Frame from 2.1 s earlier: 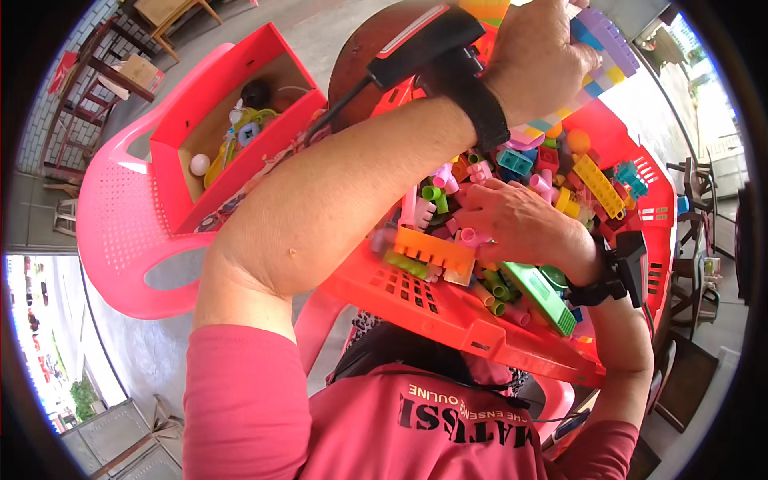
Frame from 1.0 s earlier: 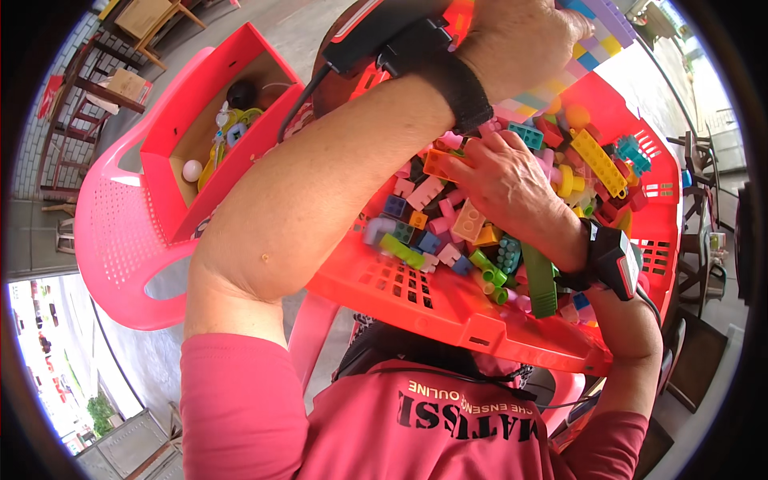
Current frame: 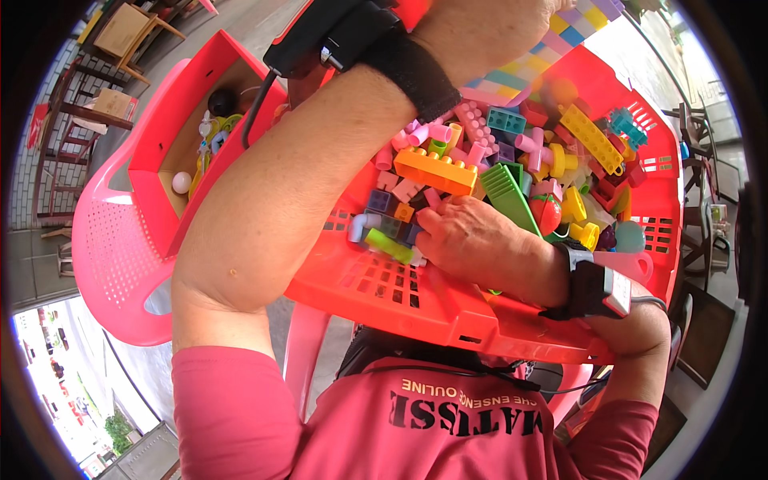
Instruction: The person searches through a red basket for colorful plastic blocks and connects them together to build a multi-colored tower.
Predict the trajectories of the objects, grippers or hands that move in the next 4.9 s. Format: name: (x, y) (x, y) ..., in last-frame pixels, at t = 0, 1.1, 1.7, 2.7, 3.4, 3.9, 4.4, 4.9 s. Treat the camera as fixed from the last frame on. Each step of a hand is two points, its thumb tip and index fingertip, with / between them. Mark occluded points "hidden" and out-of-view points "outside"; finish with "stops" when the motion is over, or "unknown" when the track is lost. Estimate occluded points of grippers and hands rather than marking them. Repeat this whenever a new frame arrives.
pastel multicolored block tower: (540, 54) (541, 60) (540, 64) (537, 65) (531, 37) (551, 136) (572, 175) (564, 160)
small blue block: hidden hidden hidden hidden (411, 220) (643, 96) (588, 103) (647, 111)
small white block: hidden hidden hidden hidden (443, 202) (666, 107) (611, 112) (672, 116)
left hand: outside (581, 0)/outside outside outside outside (587, 115)/(590, 49) (610, 179)/(602, 92) (593, 151)/(596, 83)
right hand: (443, 249)/(444, 242) (427, 254)/(416, 241) (424, 255)/(419, 242) (403, 254)/(389, 232) (464, 222)/(447, 213) (669, 119)/(643, 103) (611, 133)/(597, 106) (666, 126)/(652, 111)

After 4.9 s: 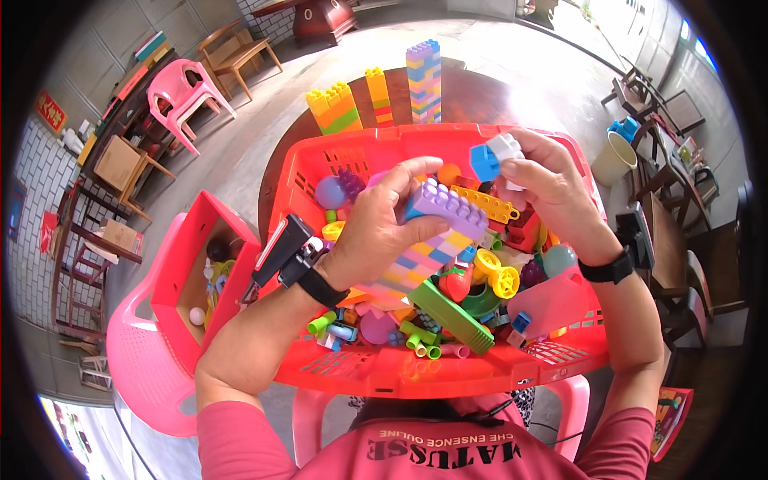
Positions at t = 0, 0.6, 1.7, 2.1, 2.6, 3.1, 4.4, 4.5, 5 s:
pastel multicolored block tower: (426, 246) (423, 248) (424, 261) (417, 252) (419, 263) (423, 268) (438, 278) (432, 260) (429, 251)
small blue block: (484, 163) (479, 211) (471, 218) (459, 212) (453, 212) (466, 232) (494, 244) (486, 216) (474, 202)
small white block: (505, 150) (494, 192) (489, 202) (478, 200) (468, 196) (476, 211) (508, 227) (496, 195) (487, 183)
small white block: (515, 182) hidden hidden hidden hidden (515, 196) (480, 186) (487, 174) (512, 186)
left hand: (446, 228)/(438, 170) (446, 221)/(439, 192) (458, 245)/(435, 202) (448, 241)/(425, 197) (452, 241)/(428, 205) (450, 250)/(445, 209) (465, 261)/(467, 229) (456, 237)/(457, 209) (450, 228)/(442, 200)
right hand: (498, 166)/(487, 159) (496, 213)/(494, 200) (481, 234)/(482, 214) (470, 225)/(479, 204) (461, 218)/(461, 197) (493, 168)/(483, 185) (484, 181)/(470, 177) (494, 164)/(478, 162) (491, 198)/(483, 182)

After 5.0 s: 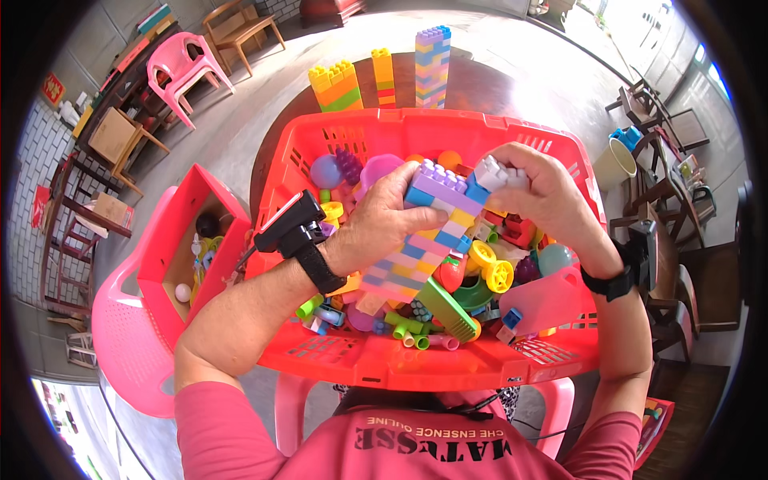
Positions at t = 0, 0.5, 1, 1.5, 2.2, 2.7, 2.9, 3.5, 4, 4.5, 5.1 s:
pastel multicolored block tower: (426, 238) (426, 238) (423, 238) (413, 249) (403, 261) (404, 279) (405, 278) (414, 278) (441, 272) (428, 271) (427, 263)
small blue block: (476, 192) (472, 213) (466, 204) (463, 214) (459, 228) (460, 252) (460, 256) (474, 253) (497, 257) (493, 227) (494, 228)
small white block: (491, 174) (489, 203) (484, 190) (468, 205) (482, 191) (449, 223) (447, 230) (468, 187) (473, 191) (477, 196) (480, 185)
small white block: (516, 179) hidden hidden hidden (503, 213) (498, 209) (496, 208) (491, 204) hidden hidden hidden
left hand: (450, 216)/(443, 187) (449, 239)/(434, 199) (445, 232)/(437, 194) (457, 233)/(447, 203) (441, 248)/(446, 213) (416, 259)/(444, 206) (416, 263)/(446, 212) (430, 277)/(450, 244) (439, 282)/(462, 237) (454, 213)/(462, 226) (456, 215)/(452, 223)
right hand: (494, 189)/(487, 173) (485, 230)/(491, 205) (475, 214)/(477, 194) (462, 223)/(472, 210) (481, 188)/(470, 198) (451, 224)/(450, 218) (448, 233)/(449, 226) (474, 177)/(465, 193) (454, 209)/(459, 207) (480, 176)/(460, 187) (487, 181)/(466, 172)

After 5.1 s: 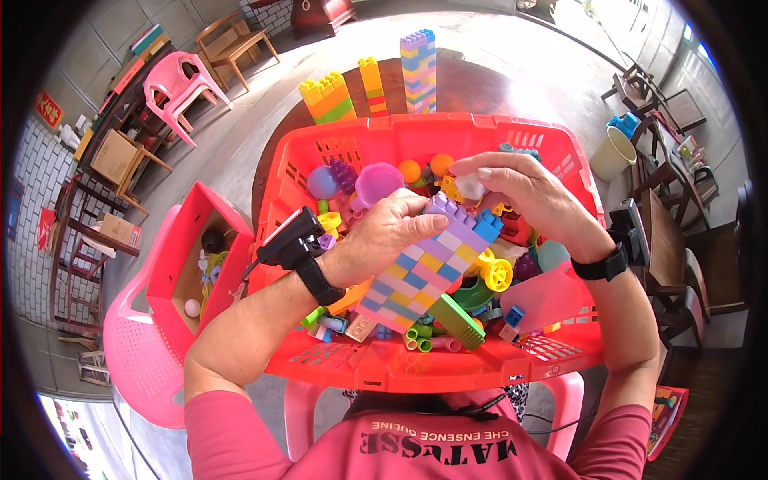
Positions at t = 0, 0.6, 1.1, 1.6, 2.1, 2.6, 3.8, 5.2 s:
pastel multicolored block tower: (422, 266) (424, 257) (424, 268) (411, 257) (415, 277) (422, 274) (355, 173) (367, 180)
small blue block: (487, 227) (484, 231) (482, 243) (462, 240) (481, 239) (480, 258) (375, 111) (400, 132)
small white block: (470, 186) (468, 202) (466, 215) (453, 210) (461, 216) (464, 232) (348, 111) (374, 127)
long yellow brick: hidden hidden hidden hidden hidden hidden (475, 196) (361, 297)
left hand: (446, 217)/(446, 225) (448, 226)/(438, 208) (455, 255)/(441, 214) (449, 249)/(426, 206) (456, 261)/(451, 224) (453, 276)/(441, 238) (364, 142)/(354, 122) (384, 159)/(372, 142)
right hand: (476, 181)/(456, 174) (477, 212)/(464, 187) (472, 224)/(463, 195) (457, 221)/(459, 201) (463, 216)/(462, 201) (471, 245)/(461, 225) (516, 168)/(510, 148) (445, 305)/(424, 286)

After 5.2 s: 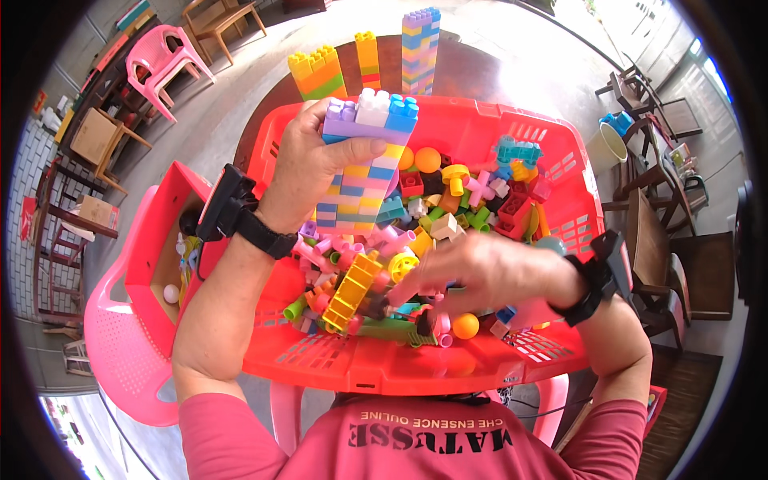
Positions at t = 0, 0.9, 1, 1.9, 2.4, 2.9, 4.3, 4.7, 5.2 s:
pastel multicolored block tower: (362, 166) (370, 179) (370, 179) (376, 188) (387, 190) (387, 201) (394, 197) (389, 228) (407, 234)
small blue block: (402, 115) (420, 124) (420, 124) (429, 141) (438, 157) (434, 172) (417, 154) (412, 230) (434, 239)
small white block: (373, 108) (389, 114) (389, 115) (399, 130) (410, 145) (408, 159) (387, 148) (385, 211) (408, 219)
small white block: hidden hidden hidden hidden hidden hidden hidden (428, 189) (442, 208)
small yellow block: hidden hidden hidden hidden (476, 166) (490, 163) (507, 206) (497, 216) (476, 212)
left hand: (384, 144)/(369, 124) (398, 155)/(382, 127) (400, 158)/(383, 128) (406, 172)/(389, 140) (408, 185)/(394, 141) (405, 193)/(396, 153) (402, 193)/(393, 147) (393, 250)/(402, 201) (404, 260)/(411, 209)
right hand: (441, 303)/(419, 283) (481, 202)/(477, 199) (477, 207)/(476, 201) (461, 220)/(457, 217) (498, 170)/(491, 161) (500, 169)/(488, 146) (506, 198)/(506, 192) (485, 203)/(494, 194) (448, 222)/(439, 190)

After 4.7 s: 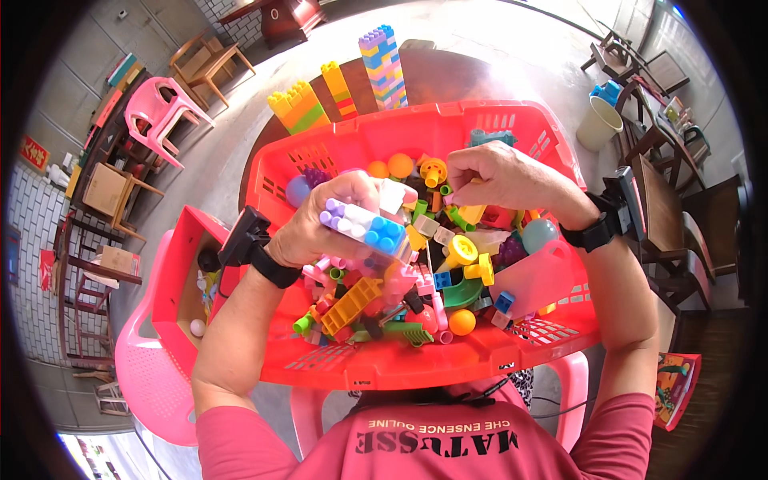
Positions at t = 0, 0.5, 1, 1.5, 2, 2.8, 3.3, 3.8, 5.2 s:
pastel multicolored block tower: (362, 236) (383, 240) (374, 215) (379, 216) (377, 215) (379, 219) (392, 222) stops
small blue block: (384, 235) (409, 241) (393, 166) (405, 167) (397, 163) (406, 170) (429, 185) (411, 178) (423, 183)
small white block: (356, 222) (382, 226) (369, 168) (380, 166) (374, 164) (381, 169) (404, 182) (387, 177) (400, 180)
small white block: (392, 196) (412, 211) (439, 175) (443, 177) hidden hidden hidden hidden hidden
small yellow block: (473, 209) (446, 209) (463, 200) (470, 198) (486, 217) (477, 204) (483, 181) (473, 176) (479, 183)
left hand: (370, 256)/(370, 211) (383, 264)/(384, 216) (379, 201)/(374, 173) (384, 197)/(377, 175) (364, 168)/(375, 168) (365, 164)/(380, 174) (392, 201)/(389, 180) (381, 195)/(381, 176) (390, 196)/(392, 177)
right hand: (458, 198)/(467, 189) (421, 223)/(407, 195) (443, 184)/(445, 170) (452, 188)/(452, 170) (464, 205)/(465, 191) (443, 175)/(444, 181) (454, 155)/(448, 156) (454, 148)/(449, 153) (450, 164)/(445, 162)

